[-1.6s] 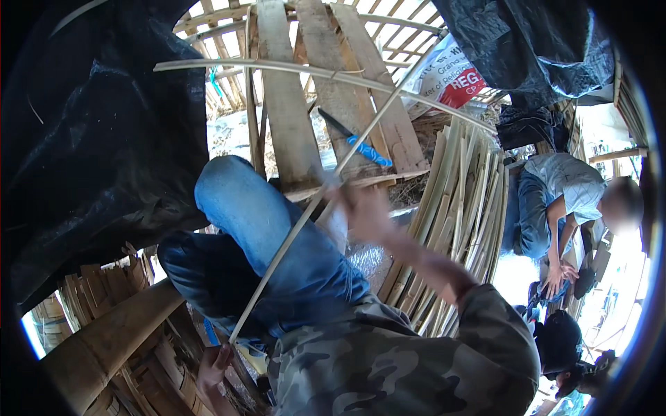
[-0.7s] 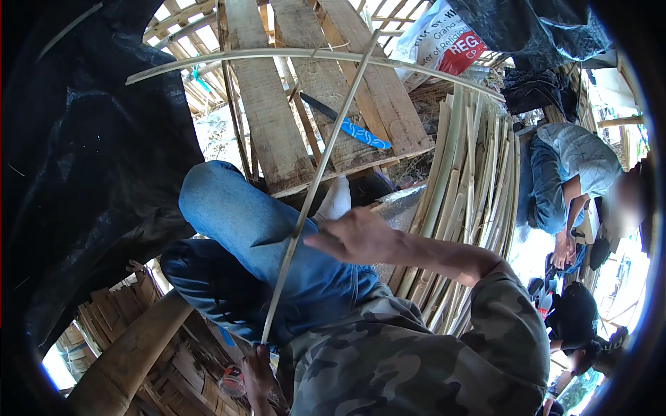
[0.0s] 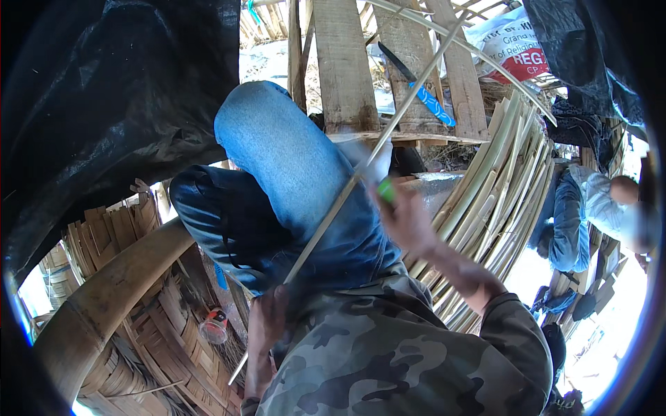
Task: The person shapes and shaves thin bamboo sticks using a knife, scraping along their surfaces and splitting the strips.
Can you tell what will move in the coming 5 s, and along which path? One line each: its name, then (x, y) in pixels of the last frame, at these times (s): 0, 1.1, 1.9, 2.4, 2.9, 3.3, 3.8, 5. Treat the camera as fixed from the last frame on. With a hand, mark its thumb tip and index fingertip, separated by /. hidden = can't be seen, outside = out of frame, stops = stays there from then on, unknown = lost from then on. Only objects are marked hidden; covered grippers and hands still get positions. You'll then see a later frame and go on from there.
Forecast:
long thin bamboo stick: (343, 198) (361, 173) (321, 86) (346, 60) (333, 120) (343, 144) (353, 145) (347, 144)
green-handled knife: (375, 179) (479, 135) (356, 41) (385, 10) (366, 71) (338, 133) (337, 191) (337, 204)
left hand: (281, 288)/(282, 297) (280, 280)/(282, 291) (285, 233)/(300, 246) (303, 250)/(313, 251) (300, 251)/(313, 258) (302, 268)/(314, 287) (299, 265)/(309, 285) (301, 261)/(309, 281)
right hand: (371, 192)/(374, 182) (483, 135)/(468, 154) (329, 60)/(337, 60) (381, 13)/(379, 22) (369, 94)/(372, 95) (351, 147)/(352, 155) (347, 206)/(340, 203) (362, 196)/(347, 209)

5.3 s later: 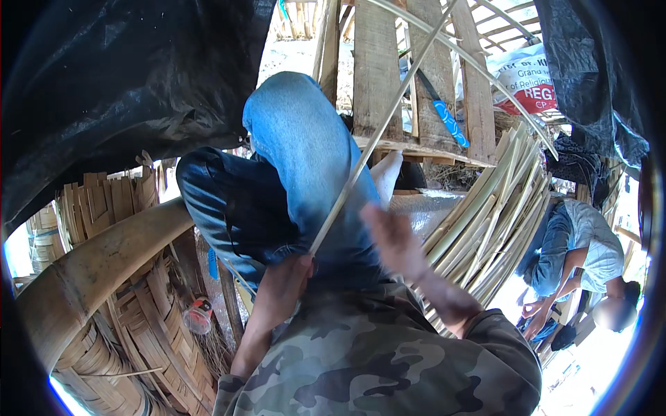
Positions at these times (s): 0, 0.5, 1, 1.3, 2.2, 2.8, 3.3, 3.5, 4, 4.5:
long thin bamboo stick: (370, 146) (355, 96) outside outside outside hidden outside outside (184, 9) (206, 15)
green-handled knife: (368, 169) (403, 95) (356, 56) (390, 134) (413, 130) (437, 127) (225, 98) (219, 41) hidden hidden
left hand: (307, 256)/(310, 277) (291, 270)/(294, 280) (380, 247)/(378, 223) (296, 186)/(296, 157) unknown
right hand: (365, 220)/(362, 214) (395, 102)/(375, 112) (340, 70)/(342, 82) (375, 151)/(366, 142) (391, 203)/(390, 198) (374, 117)/(347, 121) (169, 126)/(171, 131) (157, 65)/(164, 74) unknown

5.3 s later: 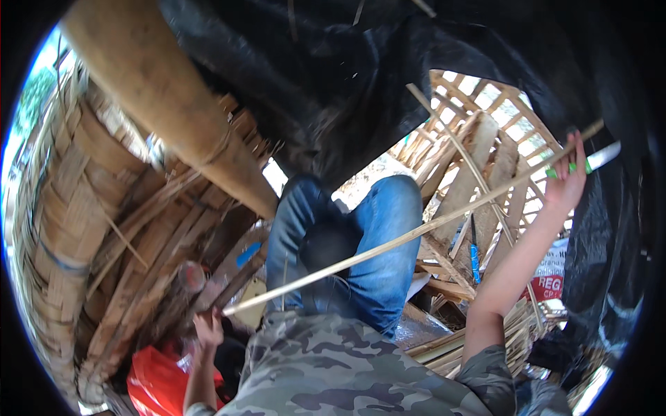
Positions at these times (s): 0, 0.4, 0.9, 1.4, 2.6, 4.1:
long thin bamboo stick: (406, 237) (342, 263) (316, 278) (341, 284) (395, 260) (427, 253)
green-handled knife: (587, 164) (544, 183) (483, 223) (446, 254) (418, 256) (422, 261)
left hand: (214, 310)/(217, 314) (210, 306)/(206, 316) (234, 302)/(226, 311) (363, 273)/(344, 272) (378, 269)/(377, 261) (399, 275)/(414, 257)
right hand: (579, 145)/(576, 131) (534, 172)/(534, 166) (473, 217)/(467, 212) (434, 250)/(428, 247) (411, 263)/(418, 269) (422, 266)/(426, 275)

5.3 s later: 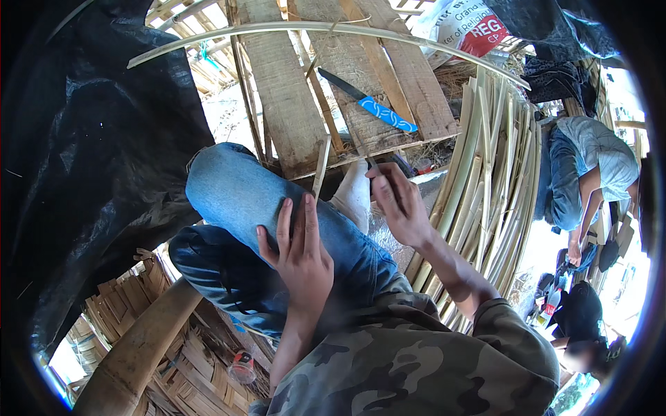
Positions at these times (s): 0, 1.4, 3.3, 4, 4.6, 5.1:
green-handled knife: (375, 170) (355, 134) (318, 162) (323, 145) (320, 104) (336, 94)
left hand: (312, 229)/(306, 196) (314, 209)/(307, 180) (310, 207)/(303, 193) stops
right hand: (371, 183)/(372, 176) (363, 146)/(363, 149) (332, 167)/(337, 176) (332, 155)/(336, 162) (327, 106)/(340, 130) (343, 95)/(343, 124)

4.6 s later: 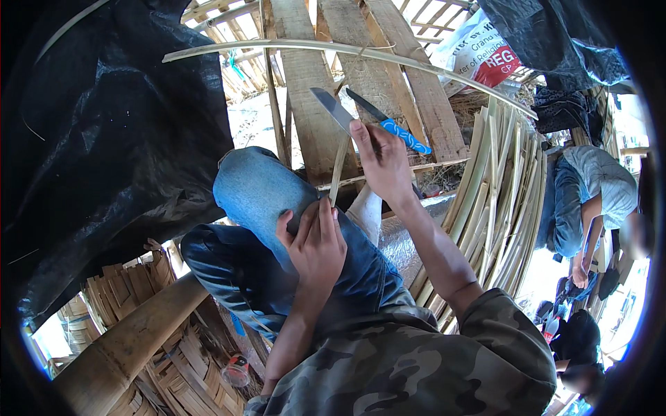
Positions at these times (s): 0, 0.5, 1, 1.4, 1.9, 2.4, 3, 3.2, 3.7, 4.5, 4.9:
green-handled knife: (348, 122) (362, 114) (352, 122) (348, 119) (339, 126) (355, 119) (349, 121) (346, 121) (344, 120) (337, 133) (337, 143)
right hand: (355, 123)/(363, 147) (369, 115)/(366, 142) (361, 122)/(356, 141) (356, 124)/(357, 142) (348, 126)/(351, 138) (365, 120)/(367, 144) (356, 122)/(362, 139) (354, 123)/(359, 136) (352, 121)/(363, 141) (345, 135)/(356, 147) (343, 151)/(356, 161)

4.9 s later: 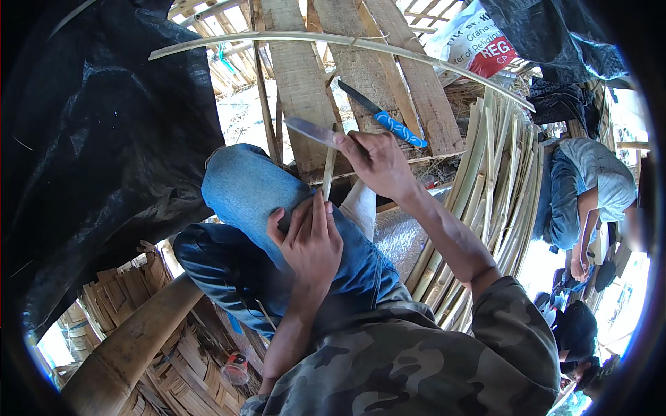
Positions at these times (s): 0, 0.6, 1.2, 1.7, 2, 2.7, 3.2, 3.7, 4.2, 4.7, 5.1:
long thin bamboo stick: (328, 175) (330, 168) (329, 171) (329, 174) (329, 173) (324, 247) (306, 218) (322, 169) (318, 174) stops
green-handled knife: (329, 137) (340, 111) (326, 130) (335, 129) (334, 143) (398, 42) (384, 12) (331, 166) (324, 183) (336, 157) (326, 212)
right hand: (336, 146)/(349, 155) (348, 114)/(355, 124) (335, 130)/(344, 138) (339, 132)/(357, 151) (340, 143)/(355, 162) (370, 40)/(375, 46) (379, 2)/(378, 13) (344, 186)/(326, 160) (341, 206)/(321, 187) (349, 199)/(331, 180) (344, 212)/(326, 196)

